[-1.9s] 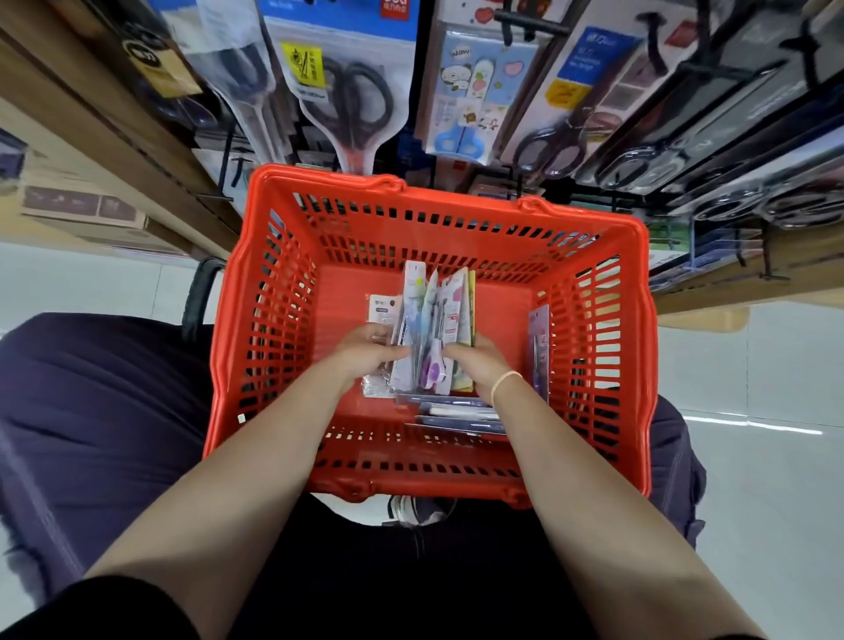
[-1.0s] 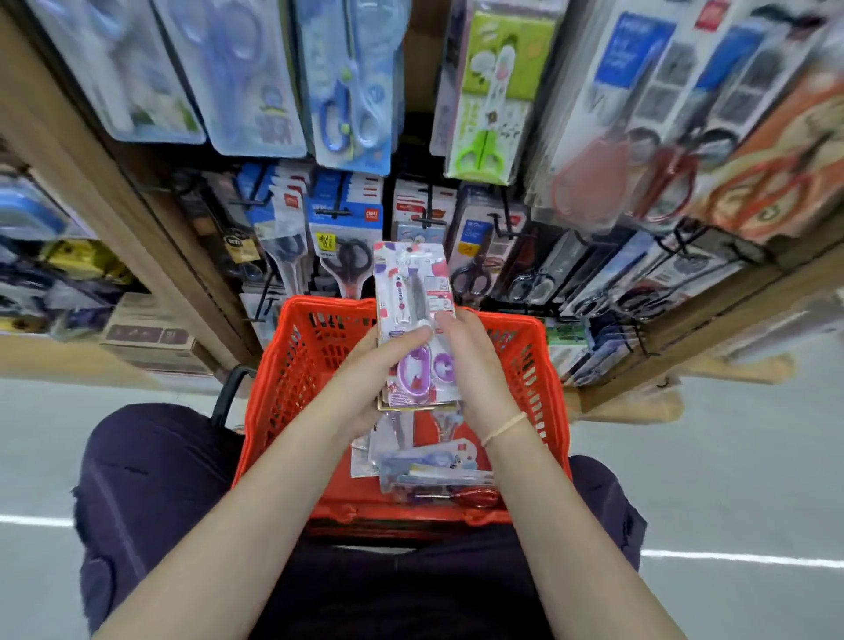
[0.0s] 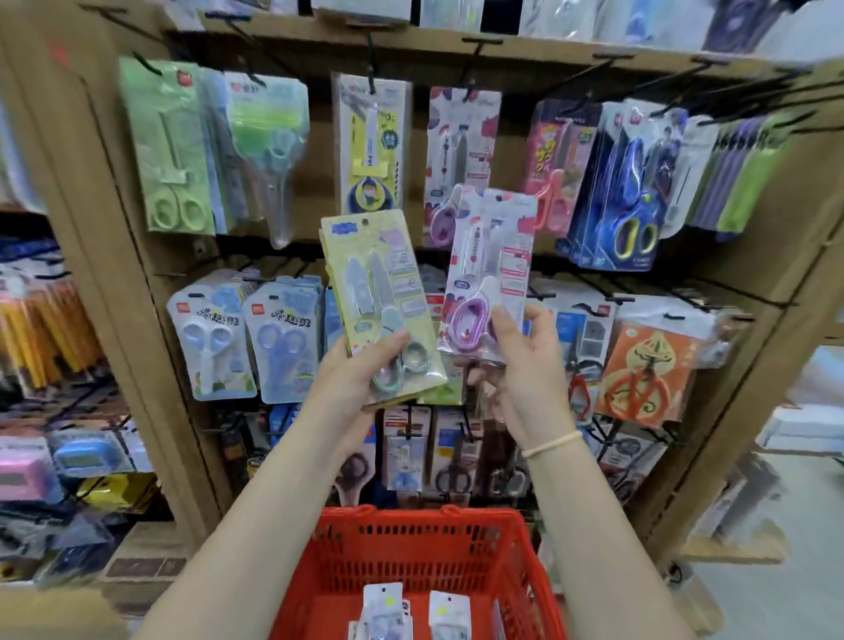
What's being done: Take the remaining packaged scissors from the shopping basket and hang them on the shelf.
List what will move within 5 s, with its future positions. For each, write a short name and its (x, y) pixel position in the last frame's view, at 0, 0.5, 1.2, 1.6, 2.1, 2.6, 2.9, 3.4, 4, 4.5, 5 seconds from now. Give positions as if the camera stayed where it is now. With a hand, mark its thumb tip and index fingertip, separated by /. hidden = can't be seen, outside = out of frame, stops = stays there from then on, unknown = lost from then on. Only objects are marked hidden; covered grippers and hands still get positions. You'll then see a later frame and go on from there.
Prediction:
purple scissors in pink-white pack: (488, 274) (477, 145) (467, 147) (460, 156) (460, 102) (460, 102) hidden hidden hidden hidden hidden
blue-grey scissors in pale yellow pack: (384, 306) (379, 214) (384, 217) (390, 218) (412, 225) (456, 213) (465, 167) (467, 161) (459, 161) hidden hidden
green scissors in bright yellow pack: hidden hidden (330, 180) (336, 186) (365, 212) (380, 247) (363, 244) (369, 240) (388, 228) (473, 160) (465, 165)
left hand: (417, 340)/(403, 321) (413, 249)/(392, 237) (404, 256)/(399, 240) (411, 252)/(400, 239) (428, 265)/(414, 253) (386, 253)/(392, 244) (367, 248)/(371, 237) (373, 243)/(377, 231) (387, 238)/(388, 225) (448, 231)/(427, 192) (444, 226)/(424, 189)
right hand: (495, 310)/(498, 313) (482, 198)/(488, 192) (487, 195)/(492, 191) (468, 202)/(479, 215) (427, 279)/(449, 283) (459, 263)/(455, 261) (469, 222)/(470, 219) (476, 212)/(475, 210) (458, 249)/(466, 264) (478, 216)/(478, 228) (476, 209)/(478, 217)

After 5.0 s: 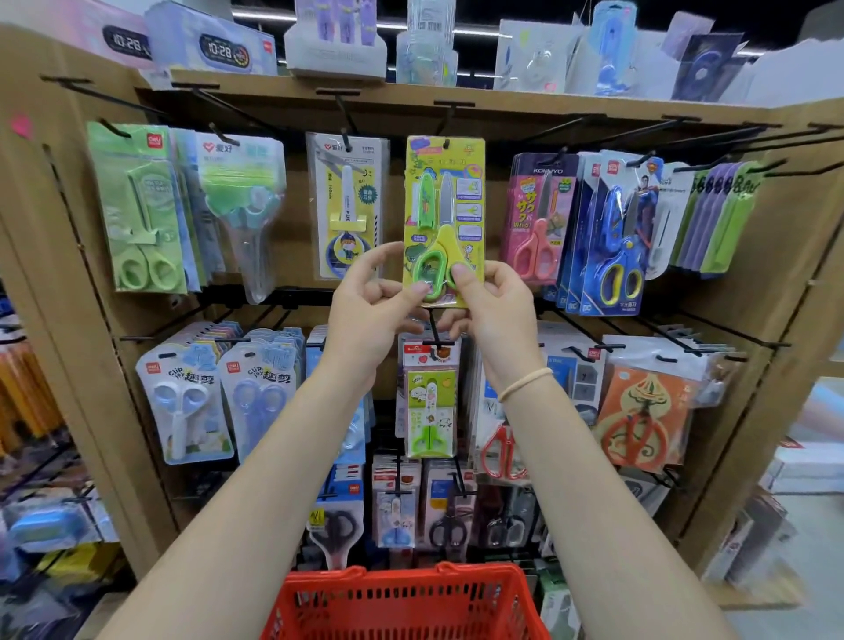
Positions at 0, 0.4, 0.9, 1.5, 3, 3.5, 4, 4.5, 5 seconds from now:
pastel scissors in tapered teal pack: hidden hidden outside outside (420, 563) (478, 478) (412, 420) (340, 413) (309, 401)
pink-black scissors in black pack: hidden hidden hidden outside outside (365, 528) (329, 476) (273, 407) (266, 312)
pink scissors in clear-white pack: hidden hidden hidden hidden (368, 578) (310, 516) (264, 468) (221, 411) (215, 341)
left hand: (425, 284)/(402, 246) (422, 285)/(409, 233) (405, 345)/(397, 311) outside outside/(385, 599) (359, 558)/(336, 518) (321, 507)/(297, 467) (289, 441)/(260, 414) (286, 399)/(260, 361)
right hand: (457, 265)/(460, 271) (453, 271)/(462, 234) (451, 344)/(457, 316) outside (395, 591)/(408, 567) (450, 507)/(449, 527) (429, 436)/(400, 460) (370, 441)/(377, 441) (339, 389)/(350, 413)

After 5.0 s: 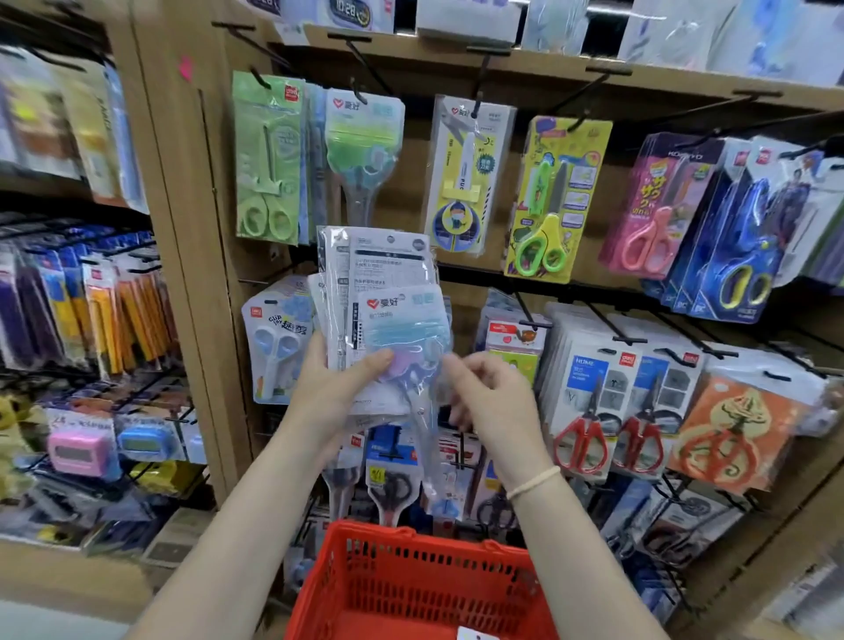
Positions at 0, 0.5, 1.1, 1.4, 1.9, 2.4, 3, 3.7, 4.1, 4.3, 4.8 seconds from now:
pastel scissors in tapered teal pack: (410, 363) (431, 295) (416, 195) (363, 156) (361, 155) (359, 164) stops
pink-black scissors in black pack: (389, 271) (373, 242) (285, 238) (264, 232) (261, 229) (298, 251) (425, 349) (409, 445) (412, 463) (418, 457) (470, 379)
pink scissors in clear-white pack: (334, 293) (323, 228) (219, 222) (197, 214) (199, 217) (240, 234) (338, 328) (367, 415) (366, 416) (361, 410) (395, 326)
left hand: (393, 357)/(367, 318) (384, 278)/(359, 255) (295, 258)/(264, 238) (275, 254)/(247, 235) (275, 252)/(245, 230) (309, 280)/(281, 252) (336, 339)/(314, 318) (380, 409)/(366, 397) (403, 454)/(375, 418) (412, 459)/(393, 429) (456, 380)/(428, 350)
right hand: (443, 355)/(447, 380) (438, 254)/(441, 251) (418, 140)/(419, 142) (367, 94)/(367, 96) (366, 87)/(366, 98) (331, 213)/(353, 226) (420, 318)/(424, 300) (409, 413)/(411, 400) (411, 422)/(420, 421) (408, 430)/(414, 413) (460, 409)/(485, 395)

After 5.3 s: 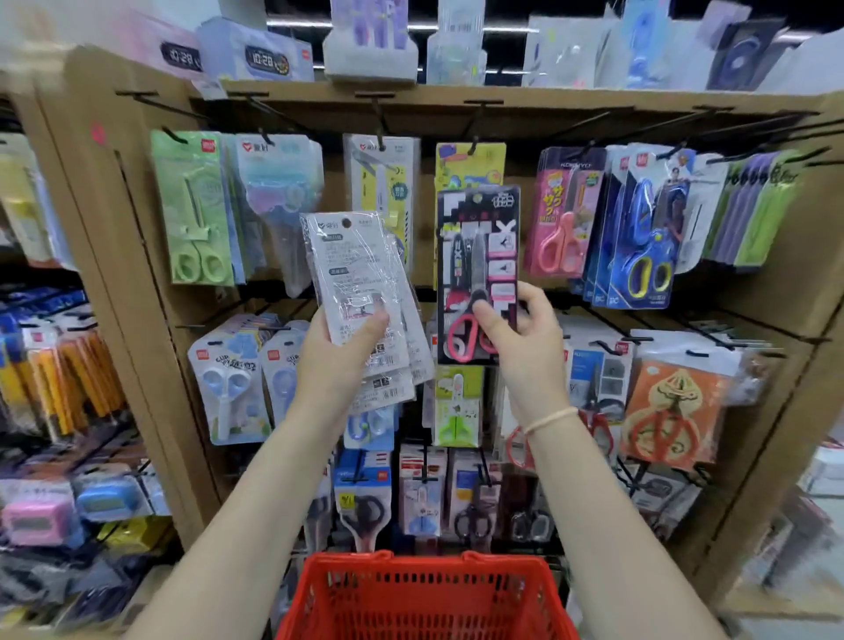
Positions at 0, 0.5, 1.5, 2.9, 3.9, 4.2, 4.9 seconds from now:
pink-black scissors in black pack: (477, 274) (476, 220) (472, 213) stops
pink scissors in clear-white pack: (355, 293) (371, 277) (406, 410) (383, 406) (371, 203) (375, 205) (373, 161)
pink scissors in clear-white pack: hidden hidden hidden (334, 393) (278, 285) (284, 275) (363, 264)
left hand: (386, 313)/(367, 296) (399, 295)/(381, 279) (420, 438)/(394, 409) (402, 416)/(376, 389) (299, 283)/(300, 277) (303, 274)/(302, 270) (334, 288)/(318, 274)
right hand: (475, 304)/(490, 289) (479, 233)/(491, 227) (427, 442)/(417, 431) (412, 426)/(417, 408) (389, 225)/(400, 236) (392, 249)/(413, 247) (380, 295)/(394, 292)

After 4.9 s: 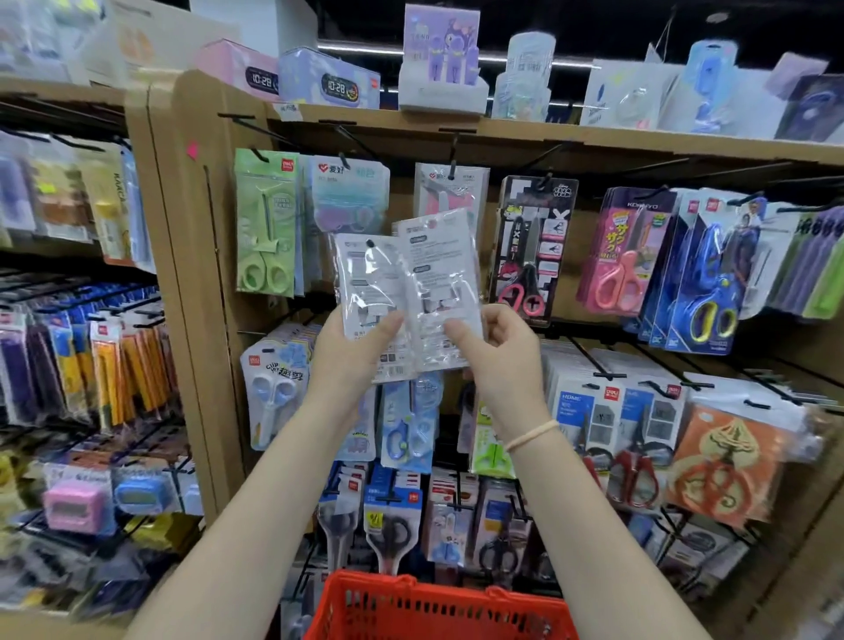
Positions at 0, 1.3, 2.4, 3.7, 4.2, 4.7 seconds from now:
pink scissors in clear-white pack: (439, 290) (452, 225) (447, 233) hidden hidden hidden
teal scissors in clear-white pack: (369, 307) (361, 299) (415, 302) (447, 231) (445, 232) (438, 285)
left hand: (401, 310)/(385, 294) (376, 312)/(369, 293) (430, 328)/(429, 322) (439, 255)/(430, 247) (434, 260)/(423, 222) (395, 543)/(382, 520)
right hand: (446, 320)/(458, 319) (455, 255)/(459, 276) (442, 338)/(425, 322) (459, 260)/(486, 241) (447, 270)/(460, 228) (467, 523)/(467, 514)

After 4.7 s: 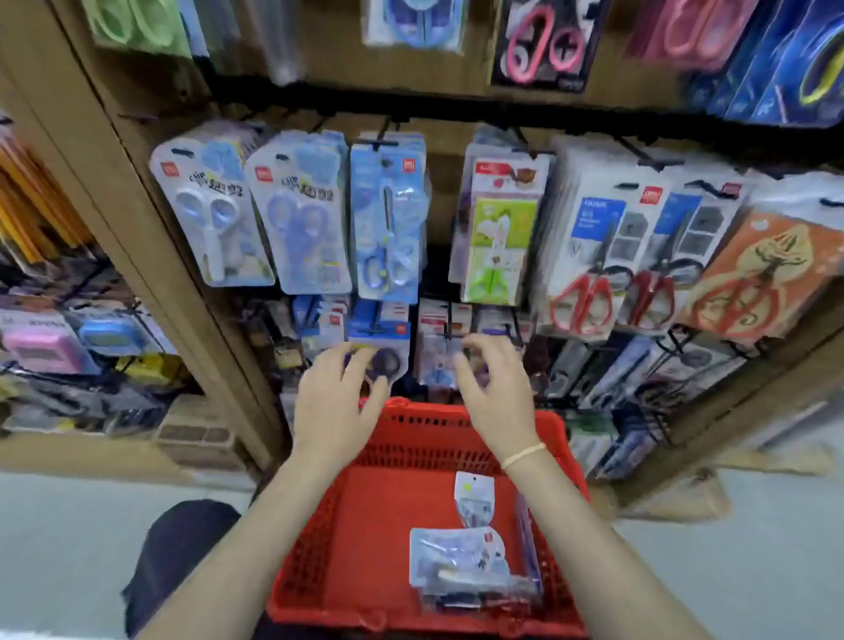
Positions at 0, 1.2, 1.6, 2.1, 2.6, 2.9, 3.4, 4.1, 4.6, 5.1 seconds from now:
red scissors in white-blue pack: hidden (441, 535) (443, 445) (444, 429) (566, 421) (652, 329) (629, 273) (599, 246) stops
lavender scissors in light blue pack: hidden (439, 497) (408, 452) (378, 408) (451, 361) (474, 316) (482, 318) (507, 328) (513, 349) (485, 374)
left hand: (379, 374)/(365, 353) (372, 490)/(331, 458) (441, 475)/(426, 451) (436, 454)/(424, 421) (478, 380)/(464, 352) (502, 335)/(484, 306) (504, 337)/(492, 310) (531, 344)/(507, 314) (529, 358)/(503, 332) (427, 405)/(412, 362)
right hand: (458, 353)/(458, 345) (432, 519)/(439, 525) (450, 421)/(440, 418) (446, 443)/(445, 436) (531, 444)/(544, 404) (617, 354)/(623, 355) (613, 298)/(606, 323) (577, 296)/(597, 314) (533, 364)/(535, 361) (532, 343)/(532, 330)

